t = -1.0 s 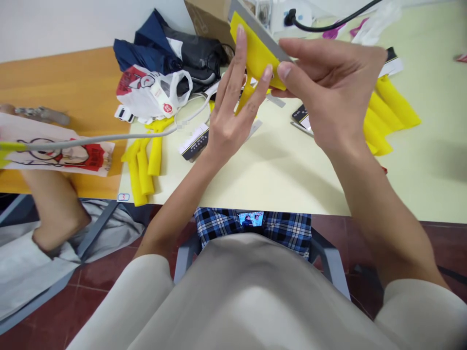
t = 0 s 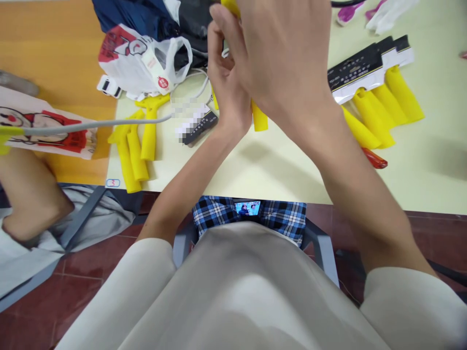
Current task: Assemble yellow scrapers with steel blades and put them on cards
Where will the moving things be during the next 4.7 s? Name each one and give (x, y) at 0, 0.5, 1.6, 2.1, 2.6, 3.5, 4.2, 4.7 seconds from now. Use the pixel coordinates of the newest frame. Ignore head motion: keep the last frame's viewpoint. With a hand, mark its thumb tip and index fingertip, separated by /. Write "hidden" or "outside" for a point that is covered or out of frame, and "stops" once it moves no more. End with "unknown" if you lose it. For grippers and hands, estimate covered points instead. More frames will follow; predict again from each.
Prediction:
yellow scraper with steel blade: (257, 109) (260, 106) (261, 111) (261, 111) (264, 109) (268, 116) stops
left hand: (248, 35)/(241, 12) (264, 90)/(265, 86) (262, 91)/(270, 94) (262, 89)/(264, 86) (261, 89)/(264, 88) (276, 103)/(268, 102) (276, 103)/(266, 99) (273, 108)/(268, 99)
right hand: (222, 2)/(224, 8) (273, 93)/(265, 90) unknown

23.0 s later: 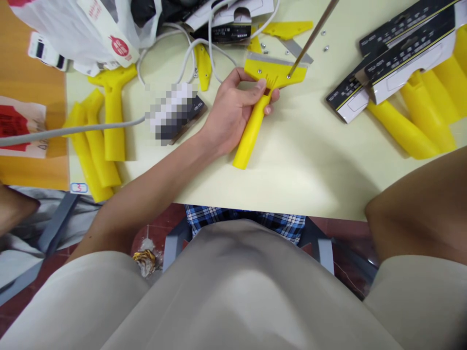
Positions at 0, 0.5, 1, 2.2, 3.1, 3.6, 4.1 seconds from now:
yellow scraper with steel blade: (263, 101) (263, 100) (262, 104) (261, 102) (193, 89) (165, 148) (154, 163)
left hand: (265, 83)/(254, 80) (266, 82)/(254, 79) (271, 80)/(250, 77) (275, 73)/(252, 75) (191, 38)/(175, 56) (152, 117)/(151, 127) (139, 136)/(139, 143)

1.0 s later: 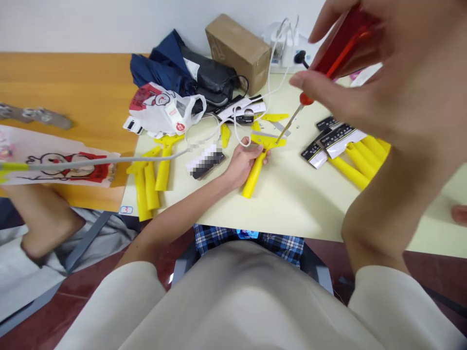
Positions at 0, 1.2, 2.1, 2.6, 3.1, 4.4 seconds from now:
yellow scraper with steel blade: (260, 158) (260, 158) (223, 154) (203, 185) (197, 194) (250, 153)
red-handled screwdriver: (309, 94) (305, 97) (276, 81) (222, 129) (216, 133) hidden
left hand: (266, 147)/(253, 145) (267, 146)/(254, 144) (228, 138)/(215, 138) (203, 170)/(194, 172) (195, 180)/(187, 182) (254, 166)/(254, 147)
right hand: (301, 91)/(297, 48) (298, 96)/(270, 31) (281, 93)/outside (218, 131)/(193, 70) (207, 155)/(207, 91) unknown

